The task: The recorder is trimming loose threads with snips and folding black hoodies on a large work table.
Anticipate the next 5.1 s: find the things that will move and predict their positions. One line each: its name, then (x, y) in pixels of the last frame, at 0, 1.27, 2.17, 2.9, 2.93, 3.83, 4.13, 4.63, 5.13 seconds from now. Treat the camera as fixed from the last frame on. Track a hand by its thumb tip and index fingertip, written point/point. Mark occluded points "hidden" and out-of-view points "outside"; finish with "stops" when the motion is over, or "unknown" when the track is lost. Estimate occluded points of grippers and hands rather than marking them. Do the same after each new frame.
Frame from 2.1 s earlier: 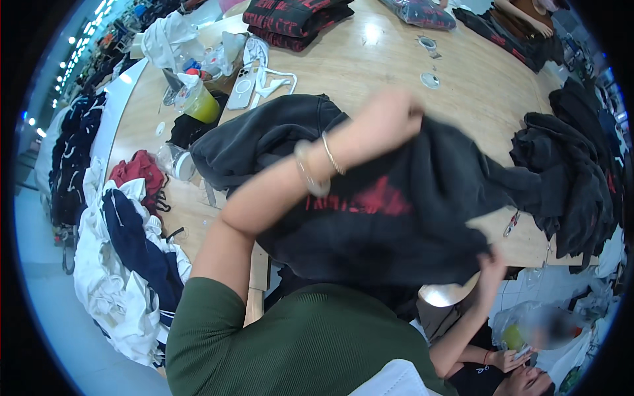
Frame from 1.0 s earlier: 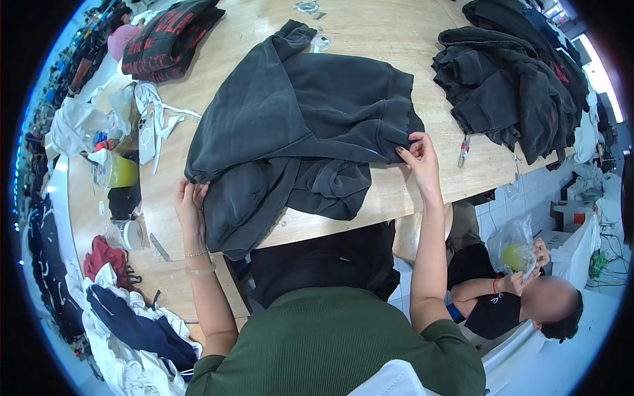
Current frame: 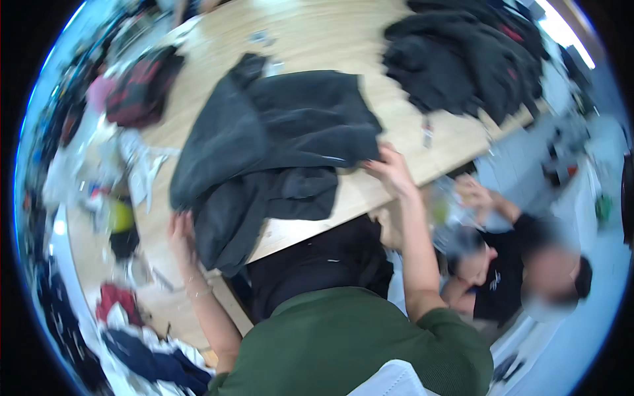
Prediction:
black hoodie with red lettering: (267, 144) (206, 140) (263, 193) (268, 191) (268, 188) (266, 189) (261, 176) outside (246, 143)

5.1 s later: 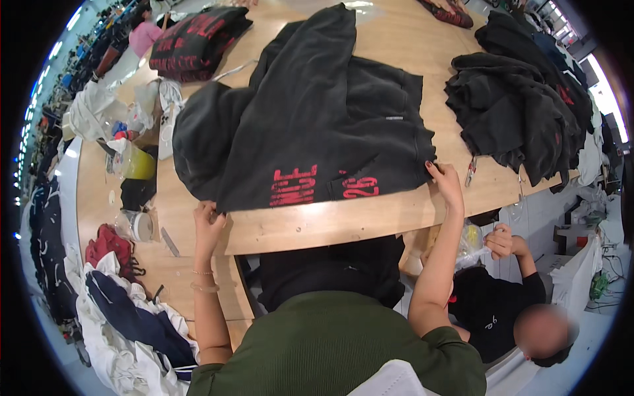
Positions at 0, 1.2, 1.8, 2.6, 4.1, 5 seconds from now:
black hoodie with red lettering: (307, 129) (308, 143) (307, 134) (290, 137) (308, 143) (301, 148)
left hand: (221, 212)/(218, 210) (186, 174)/(169, 162) (249, 210)/(238, 183) (254, 216)/(245, 191) (346, 198)/(355, 171) (363, 201)/(371, 173)
right hand: (429, 165)/(431, 174) (374, 174)/(386, 154) (406, 167)/(421, 146) (291, 49)/(304, 42) (355, 101)/(368, 105) (373, 107)/(360, 81)

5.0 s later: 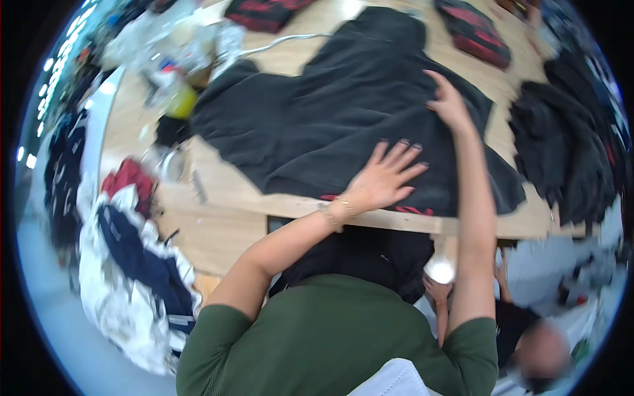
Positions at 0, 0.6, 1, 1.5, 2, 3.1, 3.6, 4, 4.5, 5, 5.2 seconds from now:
black hoodie with red lettering: (357, 124) (388, 117) (392, 122) (361, 118) (367, 120) (375, 122) (395, 125) (393, 120) (399, 125) (388, 124) (373, 119)
red-handled thread snips: (512, 187) (512, 187) (512, 187) (512, 187) (512, 187) (512, 187) (512, 187) (514, 181) (504, 183) (486, 175) (446, 165)
left hand: (407, 191)/(422, 165) (394, 190)/(405, 155) (375, 147)/(382, 134) (353, 142)/(347, 141) (376, 139)/(378, 143) (396, 142)/(403, 145) (383, 140)/(390, 139) (368, 130)/(374, 130) (375, 137)/(378, 135) (397, 156)/(396, 146) (398, 156)/(400, 145)
right hand: (435, 101)/(426, 72) (518, 187)/(514, 194) (469, 180)/(478, 163) (431, 195)/(426, 168) (429, 195)/(423, 168) (441, 157)/(440, 158) (433, 156)/(437, 159) (498, 173)/(505, 179) (503, 195)/(509, 194) (482, 176)/(486, 171) (443, 172)/(449, 163)

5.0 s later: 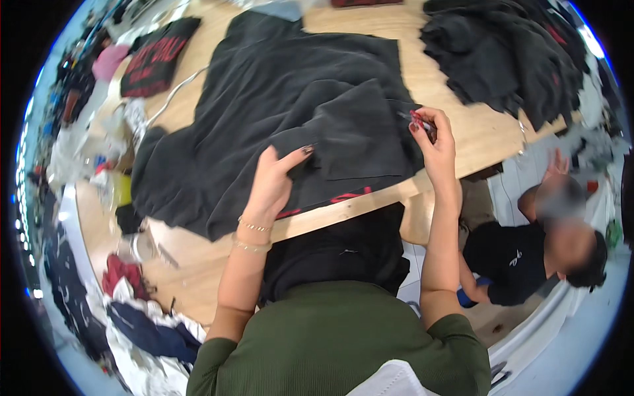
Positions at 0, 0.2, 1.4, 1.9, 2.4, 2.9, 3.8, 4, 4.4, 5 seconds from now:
black hoodie with red lettering: (282, 124) (265, 127) (262, 132) (253, 148) (258, 135) (282, 123) (265, 147) (277, 146) (275, 154) (276, 156)
red-handled thread snips: (417, 121) (358, 134) (459, 114) stops
left hand: (305, 150)/(303, 140) (305, 150)/(305, 137) (287, 141)/(290, 135) (204, 182)/(204, 181) (349, 113)/(344, 89) (233, 47)/(229, 44) (211, 120)/(201, 112) (248, 91)/(229, 80) (180, 234)/(184, 198) (337, 151)/(350, 128)
right hand: (414, 123)/(417, 116) (362, 142)/(364, 129) (395, 161)/(399, 121) (360, 179)/(331, 162) (356, 185)/(334, 168) (382, 39)/(372, 33) (405, 130)/(393, 128) (401, 105)/(414, 102) (415, 99)/(420, 107) (423, 101)/(436, 82)

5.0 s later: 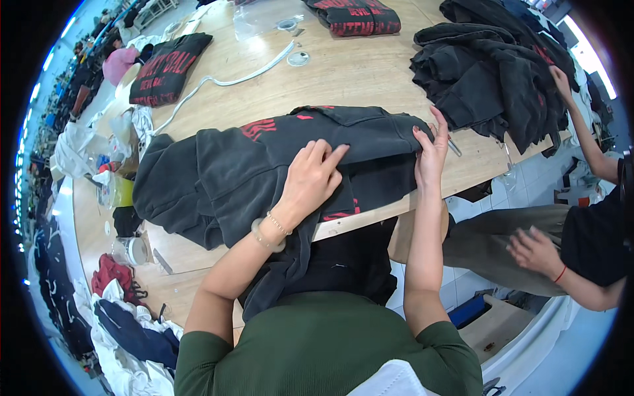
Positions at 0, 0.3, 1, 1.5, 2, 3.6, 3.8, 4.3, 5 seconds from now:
black hoodie with red lettering: (277, 173) (275, 175) (275, 181) (264, 175) (257, 176) (271, 174) (268, 176) (273, 168) (277, 165)
left hand: (334, 172)/(347, 152) (334, 190)/(353, 176) (205, 151)/(212, 132) (204, 135)/(209, 125) (207, 134)/(211, 127) (209, 141)/(216, 154) (206, 141)/(214, 154) (215, 143)/(216, 144) (218, 141)/(215, 142)
right hand: (415, 129)/(429, 112) (422, 126)/(421, 101) (370, 121)/(372, 105) (332, 126)/(338, 118) (261, 235)/(258, 229) (271, 293)/(268, 285) (266, 266)/(248, 264) (468, 110)/(457, 94) (337, 168)/(342, 143)

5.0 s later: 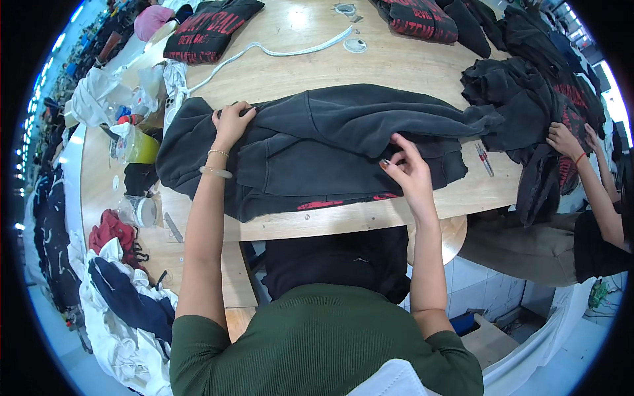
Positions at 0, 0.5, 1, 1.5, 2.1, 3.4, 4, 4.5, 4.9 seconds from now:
black hoodie with red lettering: (317, 148) (312, 151) (335, 147) (328, 148) (364, 144) (351, 153) (342, 153) (347, 155) (344, 150)
red-handled thread snips: (483, 158) (483, 158) (483, 158) (483, 158) (483, 158) (483, 158) (483, 158) (483, 156) (466, 164)
left hand: (255, 112)/(251, 112) (253, 111)/(250, 112) (328, 113)/(334, 103) (393, 191)/(399, 184) (392, 192)/(400, 148) (451, 152)/(455, 154) (439, 155)/(440, 153) (446, 151)/(444, 136) (447, 144)/(441, 129)
right hand: (384, 164)/(391, 141) (397, 173)/(407, 166) (353, 189)/(355, 161) (490, 123)/(494, 124) (531, 137)/(519, 133) (483, 160)/(469, 143) (466, 160)/(457, 165) (483, 163)/(485, 162) (464, 168)/(468, 160)

